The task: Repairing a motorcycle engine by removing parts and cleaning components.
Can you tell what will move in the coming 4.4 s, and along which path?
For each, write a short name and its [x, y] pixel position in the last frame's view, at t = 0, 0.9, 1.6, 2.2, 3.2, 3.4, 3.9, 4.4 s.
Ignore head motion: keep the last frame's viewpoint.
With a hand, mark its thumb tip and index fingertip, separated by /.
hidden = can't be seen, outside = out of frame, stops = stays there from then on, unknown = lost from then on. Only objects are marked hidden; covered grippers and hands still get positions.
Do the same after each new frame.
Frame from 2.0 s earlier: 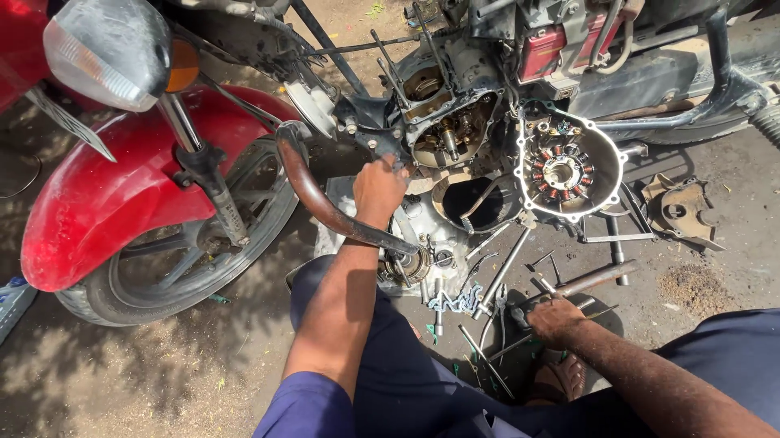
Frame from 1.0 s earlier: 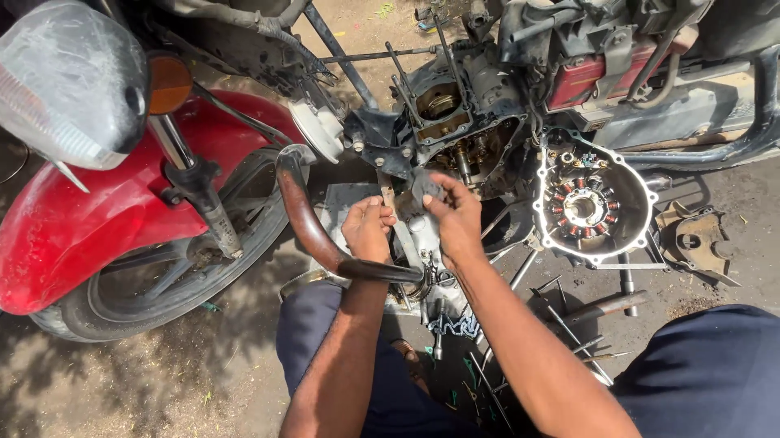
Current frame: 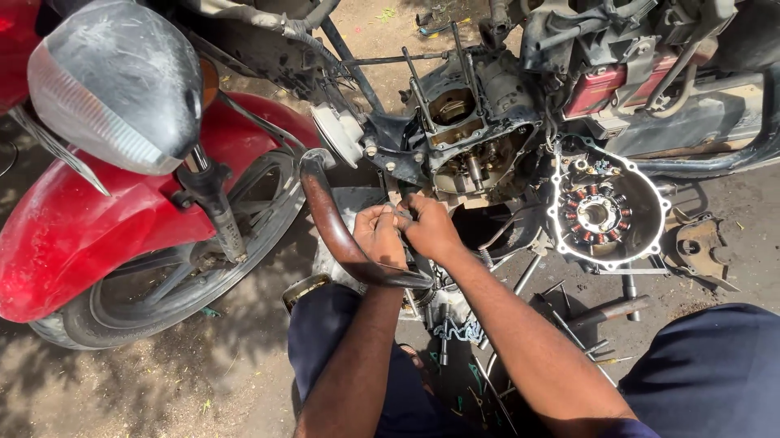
grey cleaning rag: [406, 209] [465, 144] [435, 216] [419, 214] [420, 212] [421, 216] [422, 217] [427, 219]
T-handle socket wrench: [507, 393] [507, 393] [507, 393] [502, 373] [554, 286] [557, 220] [536, 188] [538, 194]
left hand: [390, 210]/[391, 207] [399, 208]/[400, 208] [432, 203]/[445, 195] [424, 203]/[425, 199] [423, 198]/[426, 195] [423, 200]/[426, 196] [429, 206]/[430, 203] [434, 206]/[434, 202]
right hand: [399, 215]/[409, 206] [467, 147]/[480, 130] [443, 237]/[445, 202] [511, 365]/[511, 366] [546, 309]/[537, 328] [533, 245]/[510, 260] [516, 213]/[490, 230] [516, 218]/[488, 236]

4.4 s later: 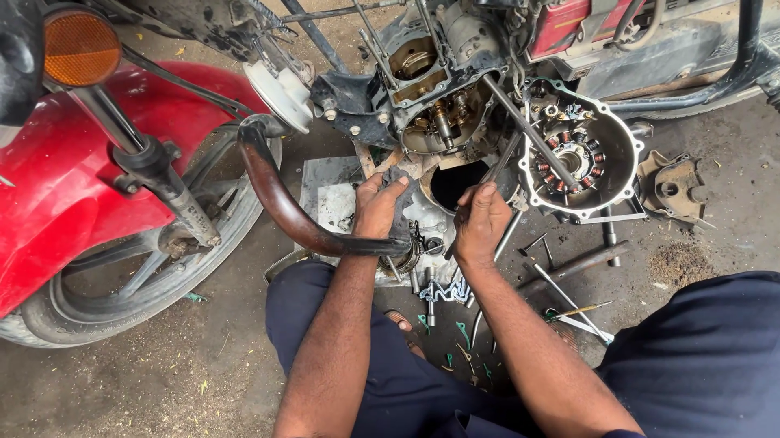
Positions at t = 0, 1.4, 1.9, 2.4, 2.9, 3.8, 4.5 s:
T-handle socket wrench: [506, 156] [498, 149] [529, 152] [529, 151] [525, 144] [531, 151] [533, 150]

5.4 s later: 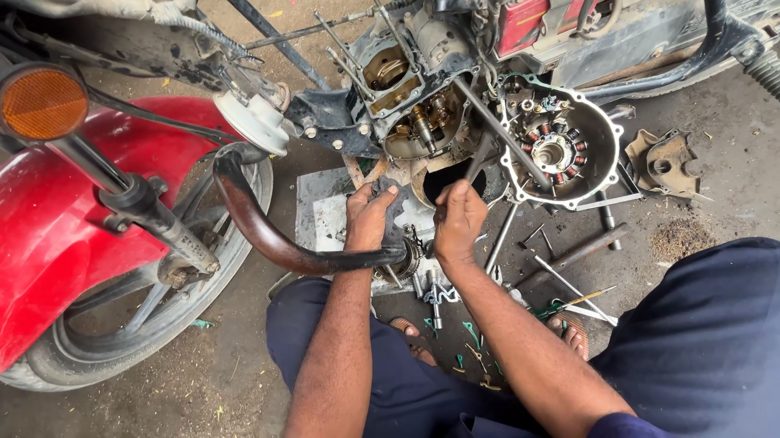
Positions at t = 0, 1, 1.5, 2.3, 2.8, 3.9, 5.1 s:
T-handle socket wrench: [483, 153] [482, 152] [477, 152] [442, 176] [437, 175] [485, 179] [465, 196]
right hand: [465, 186]/[443, 207] [465, 178]/[446, 202] [466, 184]/[447, 205] [442, 199]/[432, 221] [435, 200]/[431, 221] [473, 199]/[465, 219] [466, 218]/[467, 236]

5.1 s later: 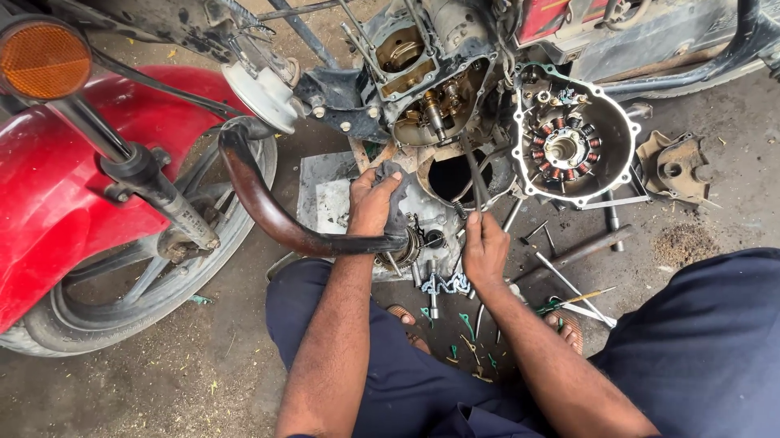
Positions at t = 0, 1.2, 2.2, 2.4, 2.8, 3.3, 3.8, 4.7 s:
grey cleaning rag: [392, 185] [405, 182] [382, 109] [394, 139] [389, 151] [400, 139] [393, 154] [380, 126]
T-handle socket wrench: [477, 189] [508, 324] stops
left hand: [398, 174]/[399, 173] [390, 176]/[399, 176] [346, 171]/[342, 168] [346, 164]/[355, 159] [338, 166]/[312, 153] [341, 163]/[358, 162] [347, 163]/[362, 161] [354, 161]/[363, 161]
right hand: [474, 211]/[472, 230] [425, 185]/[427, 178] [384, 151]/[361, 138] [434, 118]/[425, 107] [404, 150]/[405, 142] [416, 116]/[419, 117] [409, 142]/[411, 139] [380, 85]/[378, 33]

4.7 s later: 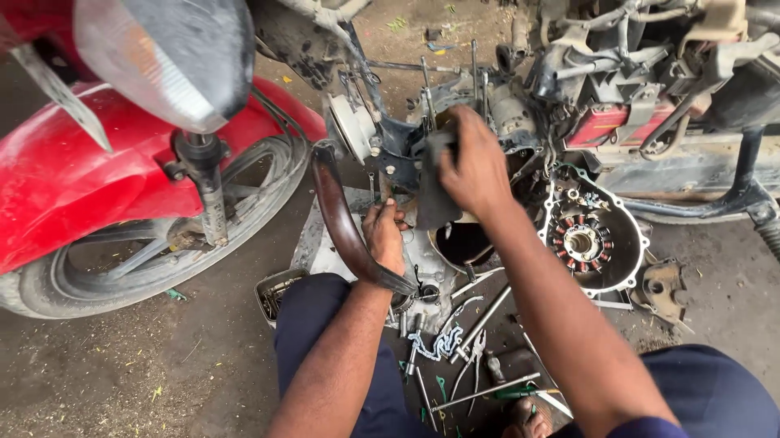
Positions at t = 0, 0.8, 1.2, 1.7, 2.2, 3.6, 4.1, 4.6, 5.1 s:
grey cleaning rag: [436, 180] [421, 165] [470, 271] [462, 92] [475, 102] [477, 111] [464, 92] [489, 186] [456, 194]
left hand: [389, 201]/[396, 204] [375, 217]/[376, 215] [473, 292]/[453, 256] [459, 119]/[438, 72] [469, 131]/[466, 114] [471, 125]/[480, 95] [459, 106]/[452, 72] [476, 172]/[482, 154] [427, 188]/[429, 162]
right hand: [448, 146]/[460, 107] [432, 158]/[444, 85] [505, 281]/[486, 244] [561, 304]/[567, 266] [554, 323]/[549, 272] [529, 340]/[515, 284] [544, 341]/[533, 287] [534, 344]/[525, 287] [531, 348]/[518, 293]

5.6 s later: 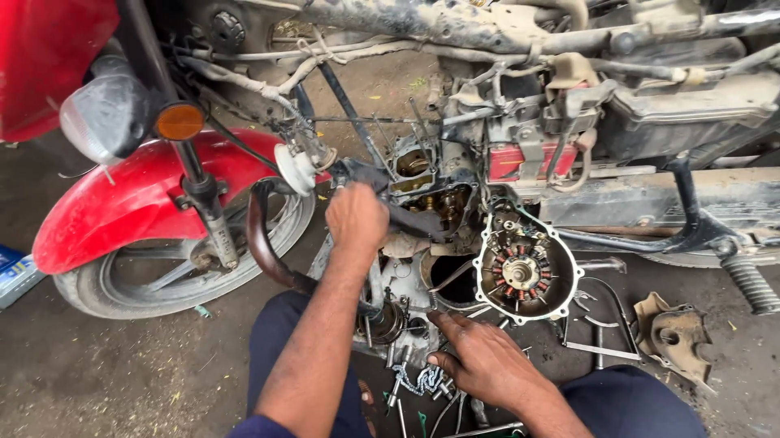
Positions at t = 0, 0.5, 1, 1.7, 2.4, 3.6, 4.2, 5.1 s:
grey cleaning rag: [396, 207] [406, 210] [410, 218] [351, 168] [409, 150] [459, 291] [396, 186] [370, 183]
left hand: [377, 200]/[372, 199] [383, 159]/[371, 128] [389, 177]/[395, 157] [382, 185]/[375, 174] [411, 183]/[411, 175] [438, 287]/[450, 260] [438, 296]/[444, 282] [448, 311]/[454, 302]
right hand: [431, 359]/[432, 306] [427, 364]/[432, 319] [424, 364]/[426, 322] [417, 368]/[420, 323] [433, 376]/[438, 329] [441, 300]/[448, 276] [395, 203]/[408, 174] [375, 206]/[374, 181]

